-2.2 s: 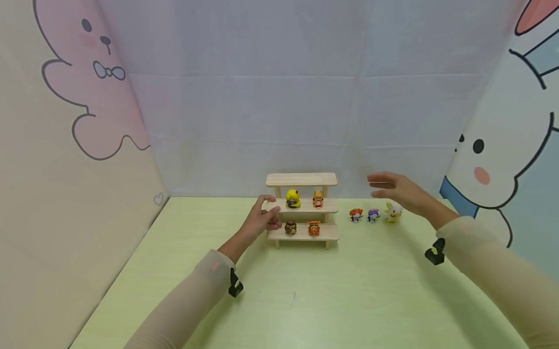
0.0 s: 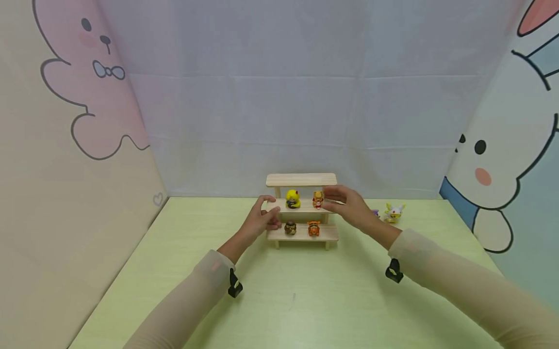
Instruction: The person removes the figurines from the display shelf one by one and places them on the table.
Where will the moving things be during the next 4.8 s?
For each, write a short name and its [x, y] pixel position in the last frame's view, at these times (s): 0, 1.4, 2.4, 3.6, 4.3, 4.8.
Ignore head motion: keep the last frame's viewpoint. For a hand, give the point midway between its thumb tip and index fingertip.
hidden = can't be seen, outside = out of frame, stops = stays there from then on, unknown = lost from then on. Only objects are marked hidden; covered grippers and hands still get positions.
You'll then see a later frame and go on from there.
small blond and orange figurine: [318, 199] [319, 199] [337, 201] [356, 218] [357, 228] [357, 229]
right hand: [322, 197] [316, 195] [334, 198] [355, 215] [354, 225] [355, 227]

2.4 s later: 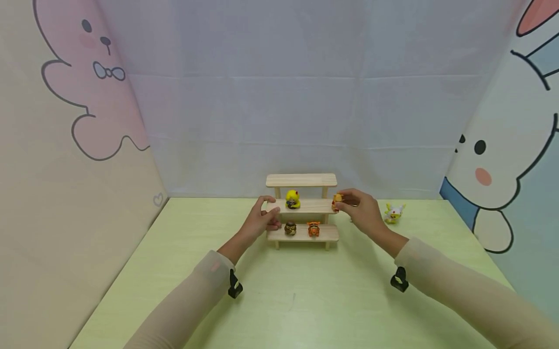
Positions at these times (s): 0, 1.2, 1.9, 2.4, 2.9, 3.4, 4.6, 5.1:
small blond and orange figurine: [337, 202] [356, 219] [357, 228] stops
right hand: [334, 198] [355, 216] [355, 225] [356, 227] [357, 222] [356, 209] [304, 199] [292, 195]

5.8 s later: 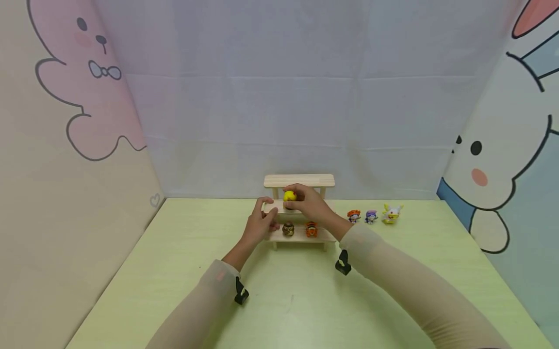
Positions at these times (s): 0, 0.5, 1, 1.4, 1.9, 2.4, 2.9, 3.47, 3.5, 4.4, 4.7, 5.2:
round yellow figurine: [289, 199] [292, 200] [302, 200] [315, 202] [330, 202] [347, 204] [362, 211] [374, 220] [375, 221] [376, 230] stops
right hand: [282, 196] [284, 196] [295, 196] [308, 197] [324, 198] [341, 200] [357, 207] [369, 217] [369, 217] [370, 227] stops

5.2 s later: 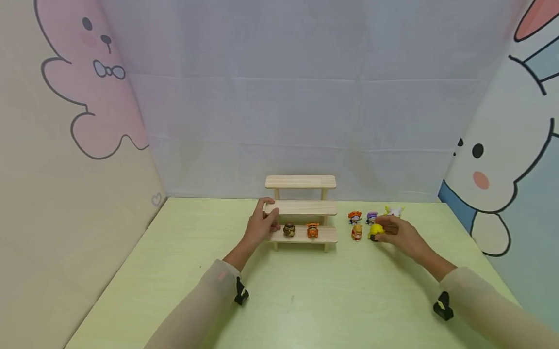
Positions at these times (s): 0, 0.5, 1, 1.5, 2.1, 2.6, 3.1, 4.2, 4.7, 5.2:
orange tiger figurine: [313, 231] [313, 231] [313, 231] [313, 231] [313, 231] [313, 231] [312, 230] [312, 228] [318, 227] [329, 228]
right hand: [373, 228] [375, 220] [365, 217] [349, 221] [332, 227] [320, 228] [312, 227] [307, 228] [312, 227] [323, 227]

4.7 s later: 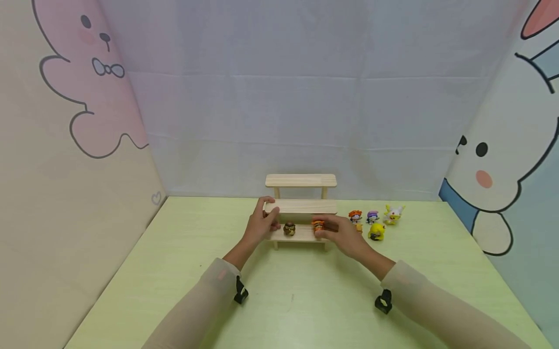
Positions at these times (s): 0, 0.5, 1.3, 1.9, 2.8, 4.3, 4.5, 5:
orange tiger figurine: [318, 226] [329, 227] [355, 224] [374, 222] [397, 221] [398, 232] stops
right hand: [312, 226] [324, 226] [350, 221] [372, 218] [395, 217] [395, 229] [395, 229] [397, 225]

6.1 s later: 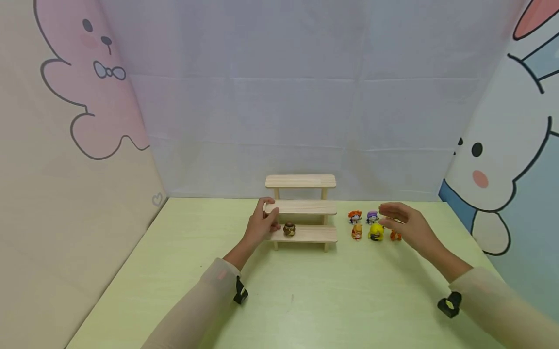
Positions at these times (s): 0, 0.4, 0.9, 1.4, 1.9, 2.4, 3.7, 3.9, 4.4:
right hand: [378, 213] [360, 218] [340, 223] [325, 229] [315, 228] [301, 227] [284, 227] stops

